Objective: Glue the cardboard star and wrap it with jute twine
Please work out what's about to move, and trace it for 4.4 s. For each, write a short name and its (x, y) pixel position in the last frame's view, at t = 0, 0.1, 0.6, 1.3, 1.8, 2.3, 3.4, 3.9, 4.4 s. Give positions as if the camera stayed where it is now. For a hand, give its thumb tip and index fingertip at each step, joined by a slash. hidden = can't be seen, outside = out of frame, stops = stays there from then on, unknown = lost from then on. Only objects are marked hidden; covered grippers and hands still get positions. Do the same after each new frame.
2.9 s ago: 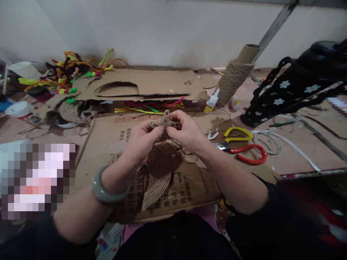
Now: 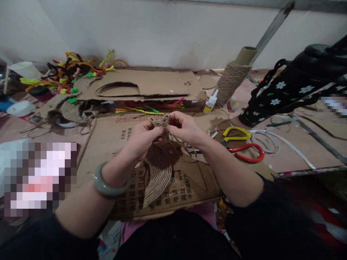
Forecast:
scissors with red and yellow handles: (231, 146) (231, 146) (231, 146) (231, 146) (231, 146) (226, 145) (224, 155) (206, 147) (204, 146)
left hand: (168, 129)/(167, 129) (168, 128)/(168, 128) (170, 128)/(168, 129) (168, 130)/(167, 133) (166, 128)/(164, 130) (162, 125)/(158, 126) (163, 124)/(158, 126) (164, 123)/(161, 124) (163, 122)/(161, 125)
right hand: (166, 128)/(165, 124) (167, 130)/(165, 124) (169, 129)/(165, 123) (169, 129)/(163, 122) (173, 117)/(172, 110) (236, 145)/(226, 140) (218, 167)/(220, 147) (206, 161)/(209, 143) (204, 159)/(207, 141)

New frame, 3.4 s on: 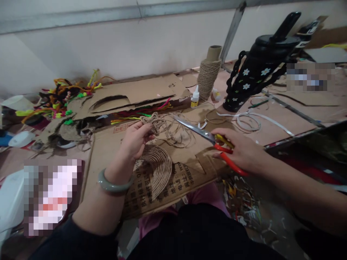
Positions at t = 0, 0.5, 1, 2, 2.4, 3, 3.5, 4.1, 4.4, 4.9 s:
jute-wrapped cardboard star: (151, 124) (152, 124) (151, 123) (152, 128) (152, 128) (152, 129) (153, 131) (153, 131) (153, 131) (151, 125)
scissors with red and yellow handles: (213, 139) (197, 136) (195, 136) (193, 137) (193, 140) (193, 139) (188, 139) (188, 137) (190, 138) (194, 127)
left hand: (155, 125)/(151, 127) (155, 123)/(154, 125) (155, 123)/(154, 125) (156, 125)/(156, 127) (157, 125)/(156, 128) (158, 127)/(157, 129) (159, 129)/(160, 129) (157, 128)/(157, 129) (158, 128)/(157, 129) (154, 123)/(153, 126)
right hand: (211, 151)/(209, 134) (200, 148)/(199, 133) (197, 147)/(197, 132) (194, 149)/(194, 133) (190, 152)/(192, 140) (192, 148)/(192, 138) (183, 151)/(188, 137) (184, 150)/(190, 137) (185, 148)/(188, 137) (195, 133)/(196, 124)

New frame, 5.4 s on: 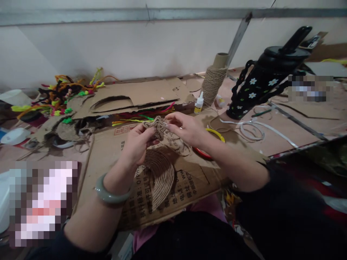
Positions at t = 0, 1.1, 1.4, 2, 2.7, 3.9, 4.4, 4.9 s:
jute-wrapped cardboard star: (158, 128) (158, 130) (157, 128) (153, 124) (162, 132) (163, 131) stops
left hand: (159, 128)/(157, 128) (163, 131)/(160, 134) (161, 129)/(159, 131) (156, 125)/(153, 127) (166, 135)/(164, 136) (167, 136)/(165, 136) (165, 138)/(163, 138) (168, 136)/(164, 137)
right hand: (167, 126)/(165, 121) (162, 125)/(161, 128) (161, 125)/(160, 127) (166, 131)/(152, 127) (166, 126)/(165, 126) (167, 132)/(166, 135) (169, 130)/(164, 127) (168, 134)/(161, 126)

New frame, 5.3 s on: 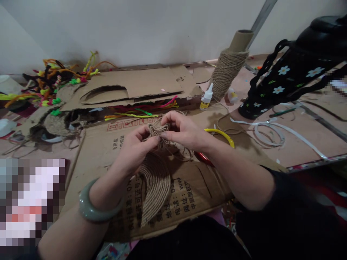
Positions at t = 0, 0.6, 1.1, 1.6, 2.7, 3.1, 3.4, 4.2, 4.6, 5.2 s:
left hand: (163, 137)/(160, 133) (164, 140)/(163, 137) (162, 140)/(161, 137) (164, 138)/(163, 134) (159, 134)/(157, 139) (156, 133)/(153, 141) (156, 133)/(154, 142) (157, 133)/(157, 139) (158, 135)/(157, 141) (161, 136)/(157, 137)
right hand: (162, 136)/(163, 126) (167, 137)/(163, 132) (166, 136)/(161, 132) (168, 134)/(163, 129) (161, 133)/(162, 137) (160, 132)/(160, 137) (162, 132)/(161, 136) (165, 133)/(164, 137) (165, 134)/(163, 131) (164, 134)/(162, 126)

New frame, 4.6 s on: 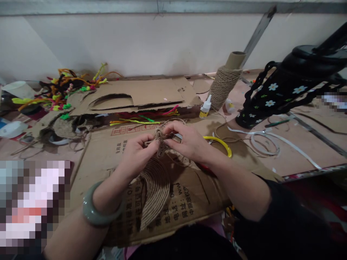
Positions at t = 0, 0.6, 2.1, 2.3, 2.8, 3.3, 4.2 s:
left hand: (160, 141)/(159, 146) (163, 142)/(159, 143) (164, 143)/(163, 140) (164, 142)/(163, 141) (165, 144)/(165, 141) (164, 144)/(162, 146) (164, 142)/(162, 143)
right hand: (166, 140)/(165, 137) (166, 140)/(164, 132) (167, 142)/(162, 128) (167, 142)/(160, 126) (168, 142)/(162, 130) (169, 143)/(162, 132) (167, 141)/(158, 126)

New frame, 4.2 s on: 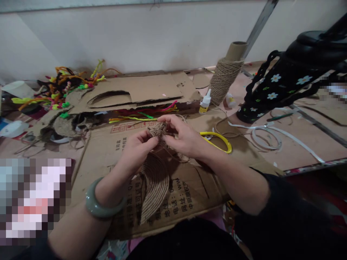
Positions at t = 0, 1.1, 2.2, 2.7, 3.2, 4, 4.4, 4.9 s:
left hand: (162, 138)/(161, 139) (162, 136)/(160, 136) (163, 138)/(161, 138) (161, 134)/(159, 130) (162, 136)/(159, 135) (162, 137)/(161, 133) (161, 133)/(159, 131) (161, 134)/(155, 135)
right hand: (166, 137)/(156, 122) (161, 134)/(162, 138) (162, 133)/(163, 136) (162, 128)/(163, 131) (163, 131)/(164, 131) (160, 133)/(164, 133) (165, 125)/(166, 124) (163, 124)/(167, 123)

